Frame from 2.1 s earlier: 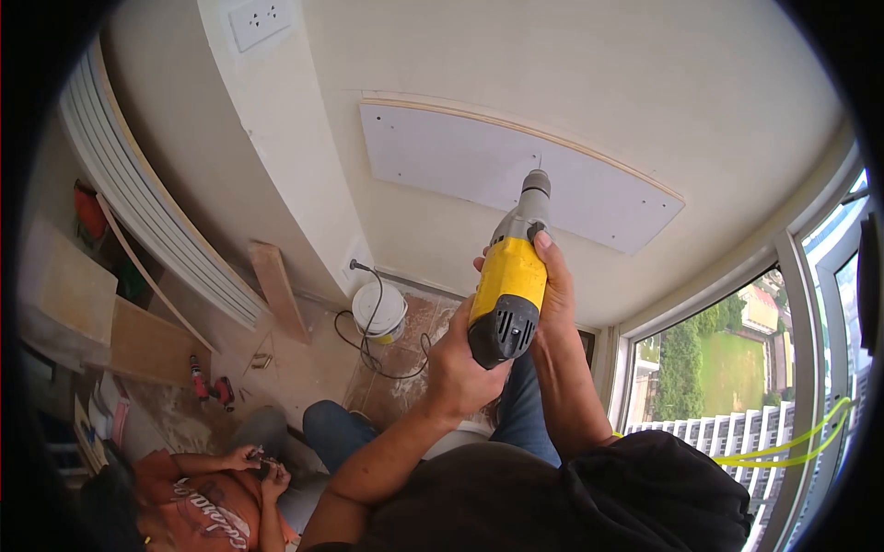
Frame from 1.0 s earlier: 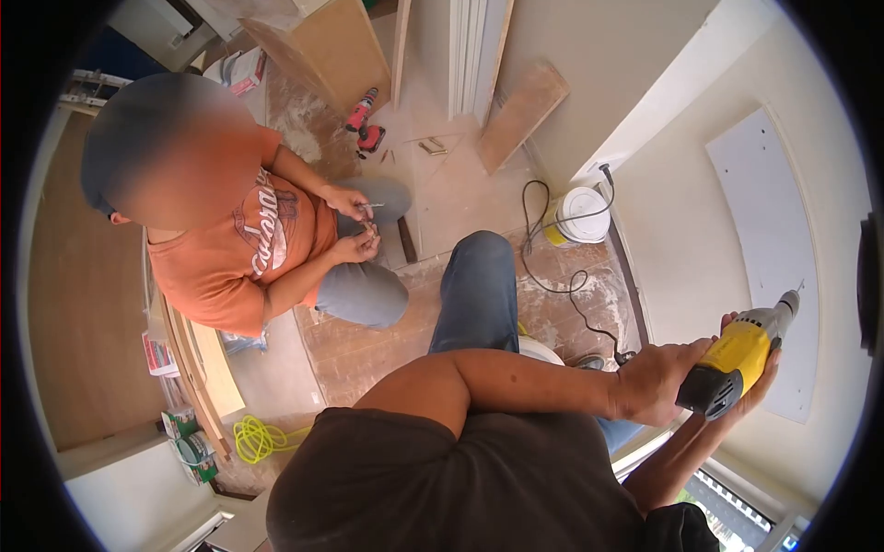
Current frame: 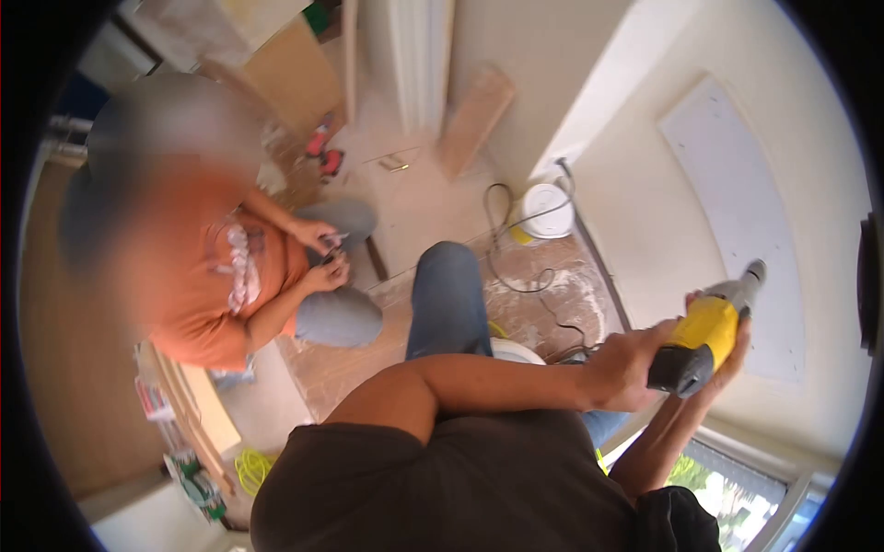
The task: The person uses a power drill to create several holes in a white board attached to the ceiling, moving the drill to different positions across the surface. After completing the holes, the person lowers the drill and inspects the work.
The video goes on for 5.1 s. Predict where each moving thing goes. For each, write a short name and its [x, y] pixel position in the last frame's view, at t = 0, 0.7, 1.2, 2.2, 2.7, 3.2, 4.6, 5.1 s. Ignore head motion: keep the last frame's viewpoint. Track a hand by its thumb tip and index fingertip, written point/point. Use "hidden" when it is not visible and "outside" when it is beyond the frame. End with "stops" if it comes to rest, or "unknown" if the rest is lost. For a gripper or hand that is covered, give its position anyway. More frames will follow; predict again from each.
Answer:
yellow and gray power drill: [709, 326] [732, 318] [723, 323] [722, 321] [726, 321] [724, 321] stops
left hand: [664, 378]/[680, 319] [688, 362]/[708, 313] [675, 365]/[696, 316] [677, 369]/[697, 313] [677, 370]/[697, 321] [676, 368]/[694, 323] [671, 367]/[690, 303] [670, 369]/[690, 303]
right hand: [751, 321]/[720, 292] [771, 317]/[738, 288] [762, 324]/[731, 291] [760, 322]/[731, 291] [764, 323]/[733, 290] [761, 320]/[733, 289] stops

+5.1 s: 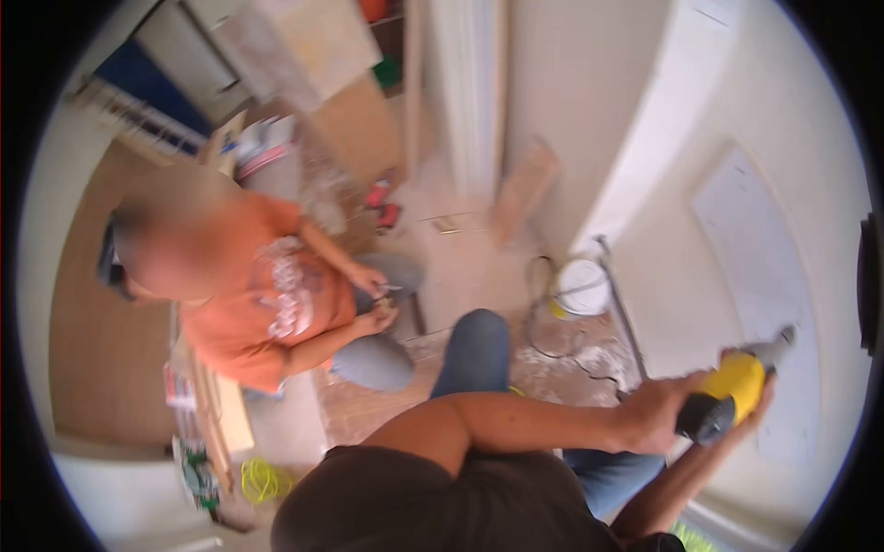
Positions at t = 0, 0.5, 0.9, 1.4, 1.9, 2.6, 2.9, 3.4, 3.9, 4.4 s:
yellow and gray power drill: [735, 382] [738, 386] [729, 391] [761, 443] [710, 313] [661, 270] [680, 345] [724, 431] [716, 395] [752, 366]
left hand: [685, 431]/[708, 367] [691, 432]/[711, 384] [684, 429]/[706, 386] [717, 470]/[747, 432] [672, 374]/[678, 326] [635, 321]/[633, 293] [639, 395]/[645, 359] [669, 463]/[697, 425] [666, 440]/[684, 396] [706, 411]/[723, 370]
right hand: [773, 380]/[750, 352] [775, 383]/[747, 357] [759, 383]/[736, 369] [789, 445]/[771, 424] [737, 294]/[710, 285] [677, 246]/[660, 249] [703, 328]/[684, 325] [754, 431]/[735, 408] [749, 386]/[724, 367] [782, 357]/[757, 335]

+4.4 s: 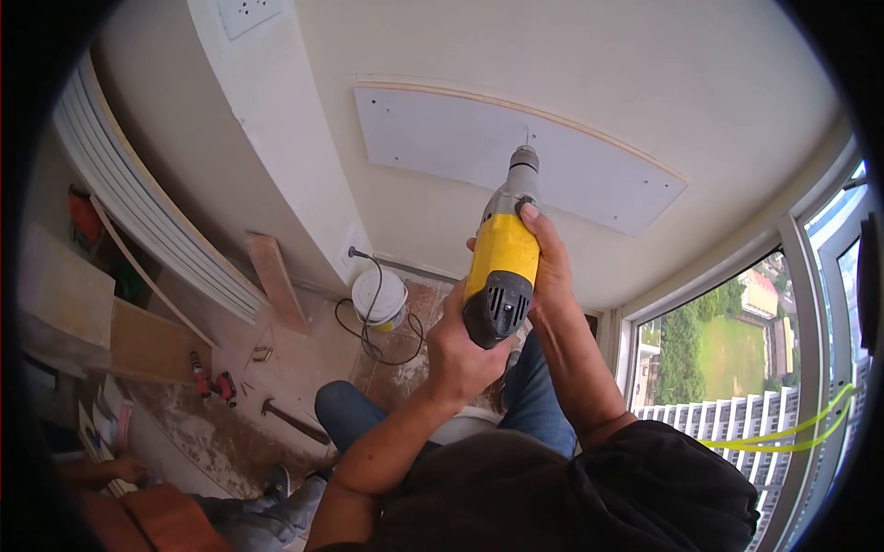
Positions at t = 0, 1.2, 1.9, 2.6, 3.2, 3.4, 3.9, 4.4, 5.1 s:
left hand: [505, 321]/[477, 282] [512, 321]/[480, 274] [516, 336]/[480, 277] [517, 333]/[483, 283] [514, 338]/[480, 290] [515, 336]/[482, 289] [514, 336]/[484, 286] [521, 336]/[492, 289] [497, 352]/[484, 300]
right hand: [529, 206]/[491, 214] [536, 205]/[495, 215] [553, 207]/[502, 201] [541, 211]/[498, 219] [546, 207]/[498, 212] [546, 207]/[498, 211] [545, 209]/[500, 210] [542, 208]/[502, 211] [540, 202]/[500, 206]

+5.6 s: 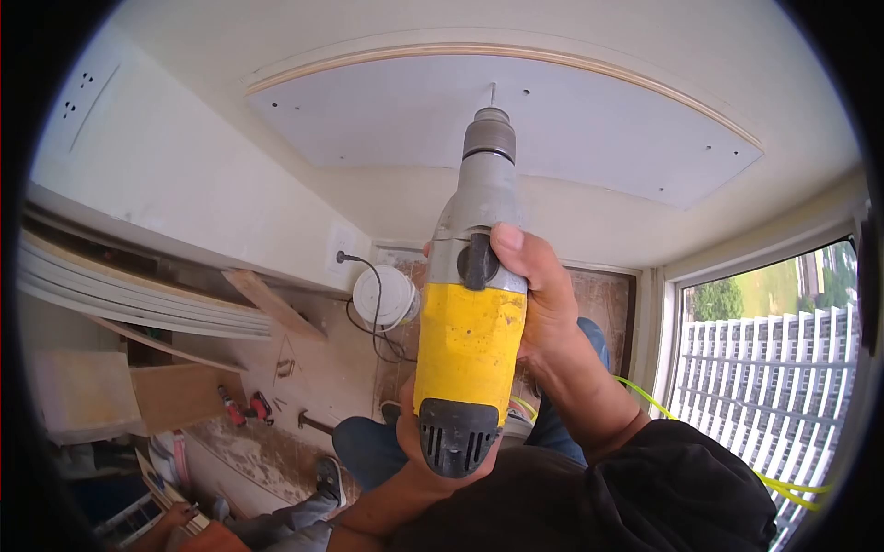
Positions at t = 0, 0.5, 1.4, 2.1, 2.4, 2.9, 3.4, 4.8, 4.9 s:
yellow and gray power drill: [474, 309] [472, 303] [468, 296] stops
left hand: [488, 422]/[465, 380] [484, 420]/[477, 387] [484, 410]/[475, 375] [481, 394]/[482, 384] [483, 392]/[484, 384] [483, 394]/[487, 384] [481, 393]/[486, 379] stops
right hand: [508, 227]/[442, 235] [504, 222]/[439, 232] [488, 216]/[459, 220] [484, 212]/[456, 218] [483, 213]/[457, 218] [484, 212]/[458, 217] stops

